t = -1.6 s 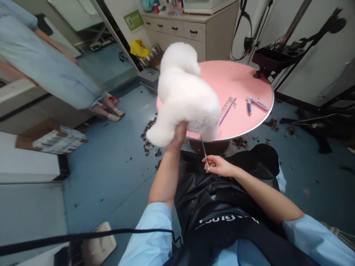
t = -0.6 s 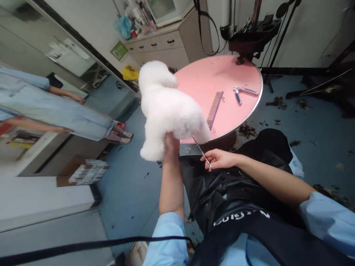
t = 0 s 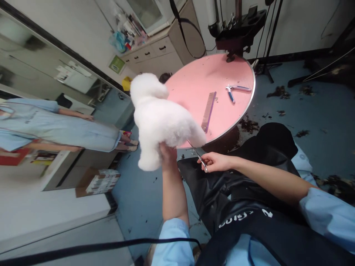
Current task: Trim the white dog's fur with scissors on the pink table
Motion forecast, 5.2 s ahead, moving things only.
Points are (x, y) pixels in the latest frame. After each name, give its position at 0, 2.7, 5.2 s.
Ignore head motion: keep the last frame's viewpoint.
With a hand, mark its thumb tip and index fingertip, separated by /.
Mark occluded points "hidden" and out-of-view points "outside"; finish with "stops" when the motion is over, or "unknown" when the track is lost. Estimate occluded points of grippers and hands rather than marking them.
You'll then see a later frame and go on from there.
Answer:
fluffy white dog: (162, 120) (192, 118) (158, 120)
silver grooming scissors: (199, 157) (201, 145) (201, 106)
left hand: (159, 131)/(167, 120) (174, 129)/(170, 127) (162, 146)/(167, 135)
right hand: (204, 174)/(198, 166) (202, 149)/(204, 150) (209, 111)/(209, 106)

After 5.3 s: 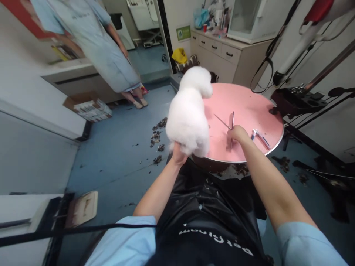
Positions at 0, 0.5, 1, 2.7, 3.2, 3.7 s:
fluffy white dog: (189, 113) (187, 115) (187, 115) (190, 115) (186, 117) (174, 131)
silver grooming scissors: (225, 124) (217, 169) (216, 174) (225, 166) (236, 138) (213, 167)
purple metal comb: (231, 130) (206, 169) (203, 175) (214, 152) (232, 139) (227, 155)
left hand: (177, 135)/(186, 128) (176, 135)/(183, 135) (176, 139)/(180, 137) (174, 139)/(178, 136) (158, 131)/(168, 145) (163, 119)/(175, 144)
right hand: (228, 135)/(229, 134) (205, 176)/(197, 174) (201, 174)/(193, 173) (227, 147)/(225, 150) (243, 138)/(241, 140) (229, 188)/(222, 183)

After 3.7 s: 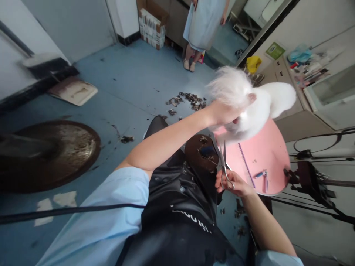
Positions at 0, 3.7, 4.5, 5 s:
fluffy white dog: (255, 109) (246, 115) (246, 115) (250, 116)
silver grooming scissors: (224, 163) (237, 163) (226, 180) (231, 176)
purple metal comb: (246, 166) (240, 165) (239, 166) (256, 169)
left hand: (262, 93)/(240, 119) (222, 150)/(208, 153) (225, 142)/(214, 143) (217, 158)/(213, 158)
right hand: (226, 187)/(217, 179) (237, 169)/(239, 170) (234, 177)/(229, 173) (219, 162)/(207, 163)

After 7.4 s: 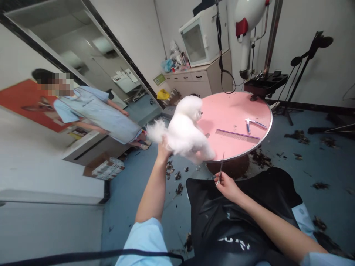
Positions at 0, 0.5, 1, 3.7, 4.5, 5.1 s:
silver grooming scissors: (221, 171) (235, 131) (243, 132) (229, 163) (224, 167) (227, 168)
purple metal comb: (237, 135) (233, 135) (240, 133) (233, 168) (226, 169) (228, 167)
right hand: (216, 183)/(214, 177) (239, 143)/(240, 144) (240, 145)/(247, 149) (219, 169)/(221, 173) (217, 174)/(216, 178) (217, 171)/(216, 178)

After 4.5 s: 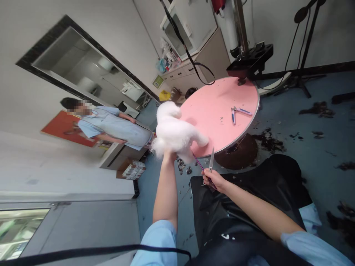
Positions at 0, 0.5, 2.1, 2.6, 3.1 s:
silver grooming scissors: (211, 163) (214, 163) (255, 169) (232, 166) (251, 155)
purple metal comb: (202, 168) (204, 165) (236, 164) (216, 165) (234, 153)
left hand: (173, 132)/(170, 128) (172, 128)/(174, 125) (176, 129)/(183, 126) (176, 128)/(181, 125) unknown
right hand: (203, 171)/(205, 174) (203, 168)/(206, 174) (237, 175)/(238, 183) (216, 169)/(215, 178) (235, 155)/(234, 163)

